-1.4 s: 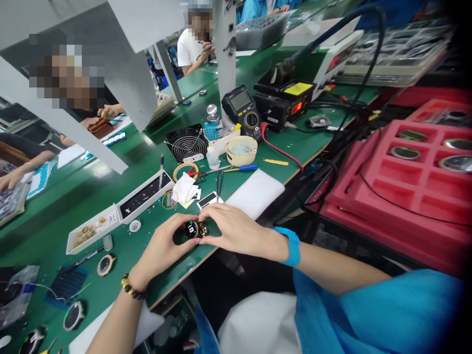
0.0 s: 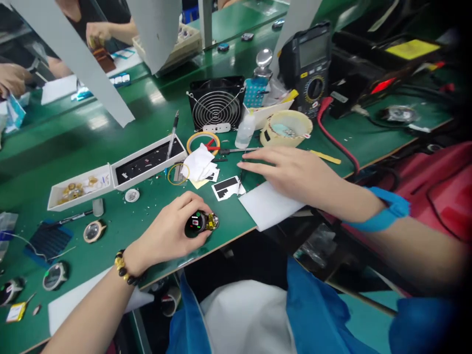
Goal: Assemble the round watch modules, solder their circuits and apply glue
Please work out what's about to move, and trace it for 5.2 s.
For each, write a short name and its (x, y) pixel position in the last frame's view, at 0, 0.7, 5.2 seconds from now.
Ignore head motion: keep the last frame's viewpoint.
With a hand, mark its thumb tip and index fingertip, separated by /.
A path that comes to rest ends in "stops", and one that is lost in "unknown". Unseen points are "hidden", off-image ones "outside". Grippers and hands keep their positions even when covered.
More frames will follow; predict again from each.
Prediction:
open round watch module: (201, 223) (201, 225) (189, 212)
black tweezers: (242, 174) hidden (263, 178)
left hand: (207, 229)/(213, 216) (206, 230)/(214, 219) (204, 218)/(203, 205)

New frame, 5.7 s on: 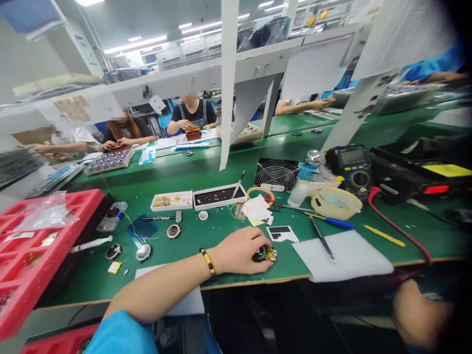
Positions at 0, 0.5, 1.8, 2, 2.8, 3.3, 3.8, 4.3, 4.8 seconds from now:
teal electric screwdriver: outside outside (344, 213) (343, 220) (362, 207) (346, 210) (335, 210) (318, 207) (346, 205)
left hand: (273, 265)/(271, 250) (269, 259)/(267, 250) (272, 259)/(278, 254) (272, 258)/(276, 254) (273, 260)/(277, 251) (274, 252)/(271, 255) stops

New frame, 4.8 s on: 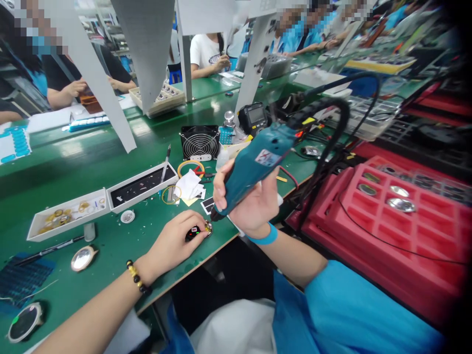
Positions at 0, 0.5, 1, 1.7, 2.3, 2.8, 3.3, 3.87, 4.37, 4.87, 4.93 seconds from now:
teal electric screwdriver: (254, 169) (244, 176) (245, 175) (236, 179) (232, 179) (234, 181) (257, 175) (282, 168) (335, 162) (372, 187) (360, 196)
left hand: (208, 232)/(207, 234) (208, 232)/(207, 234) (208, 233)/(207, 235) (208, 232)/(207, 235) (207, 232)/(206, 234) (208, 232)/(207, 235) (208, 232)/(207, 235) (208, 232)/(211, 231) (209, 236)/(217, 231) (204, 229)/(214, 227) (199, 223)/(208, 221)
right hand: (282, 161)/(224, 170) (269, 170)/(215, 178) (269, 171)/(216, 178) (262, 175)/(208, 182) (258, 176)/(205, 184) (260, 177)/(207, 186) (286, 173)/(224, 180) (321, 168)/(244, 169) (393, 172)/(285, 167) (405, 195)/(319, 182) (392, 204)/(319, 189)

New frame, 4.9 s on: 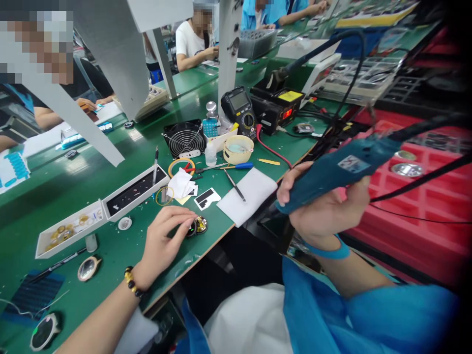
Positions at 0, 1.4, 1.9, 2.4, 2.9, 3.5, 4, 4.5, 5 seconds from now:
black tweezers: (234, 184) (234, 184) (234, 184) (234, 184) (234, 184) (234, 184) (245, 207) (252, 217) (247, 239)
teal electric screwdriver: (338, 172) (303, 175) (303, 176) (321, 174) (321, 174) hidden hidden hidden hidden
right hand: (374, 175)/(301, 170) (285, 171)/(283, 171) (282, 171)/(281, 171) (284, 198)/(284, 195) (310, 201)/(299, 195) (242, 189)/(231, 193) (237, 214)/(229, 211) (236, 222)/(228, 217) (234, 239)/(224, 238)

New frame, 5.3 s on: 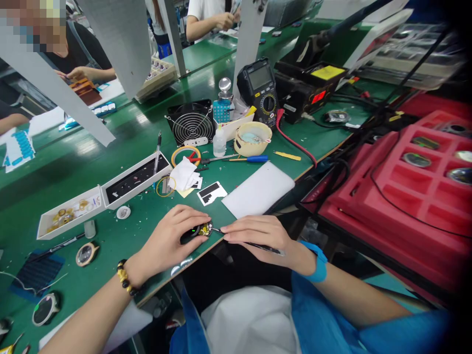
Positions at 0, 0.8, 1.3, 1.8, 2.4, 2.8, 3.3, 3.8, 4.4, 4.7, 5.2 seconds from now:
black tweezers: (249, 243) (247, 256) (253, 239) (251, 241) (249, 242) (239, 235) (245, 241) (246, 253) (251, 218) (245, 221) (246, 222)
right hand: (237, 242)/(223, 242) (232, 248)/(223, 248) (236, 240)/(227, 235) (238, 236)/(225, 238) (234, 236)/(222, 238) (227, 231)/(216, 235) (233, 235)/(220, 238) (232, 242)/(222, 242) (228, 227)/(223, 222) stops

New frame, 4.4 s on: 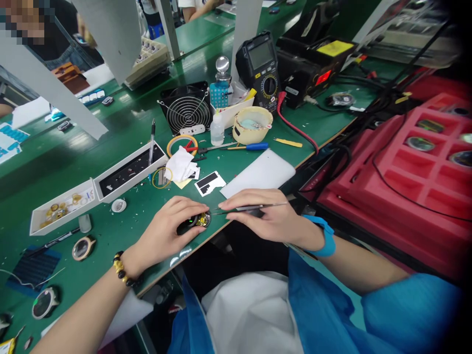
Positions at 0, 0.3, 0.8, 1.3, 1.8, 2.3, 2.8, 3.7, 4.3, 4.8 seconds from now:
black tweezers: (251, 207) (244, 211) (246, 210) (244, 211) (240, 203) (239, 204) (238, 205) (209, 189) (218, 185) (240, 204)
left hand: (204, 228)/(212, 211) (204, 229)/(213, 215) (203, 227)/(210, 219) (204, 229)/(212, 216) (205, 228)/(210, 212) (204, 229)/(209, 213) (205, 228)/(210, 213) (204, 226)/(202, 220) stops
right hand: (227, 217)/(221, 212) (227, 219)/(221, 215) (228, 217)/(222, 214) (225, 218)/(220, 217) (223, 211)/(218, 213) (224, 211)/(217, 213) (223, 211)/(217, 213) (210, 205)/(207, 210) (210, 200)/(210, 201) (220, 214)/(218, 213)

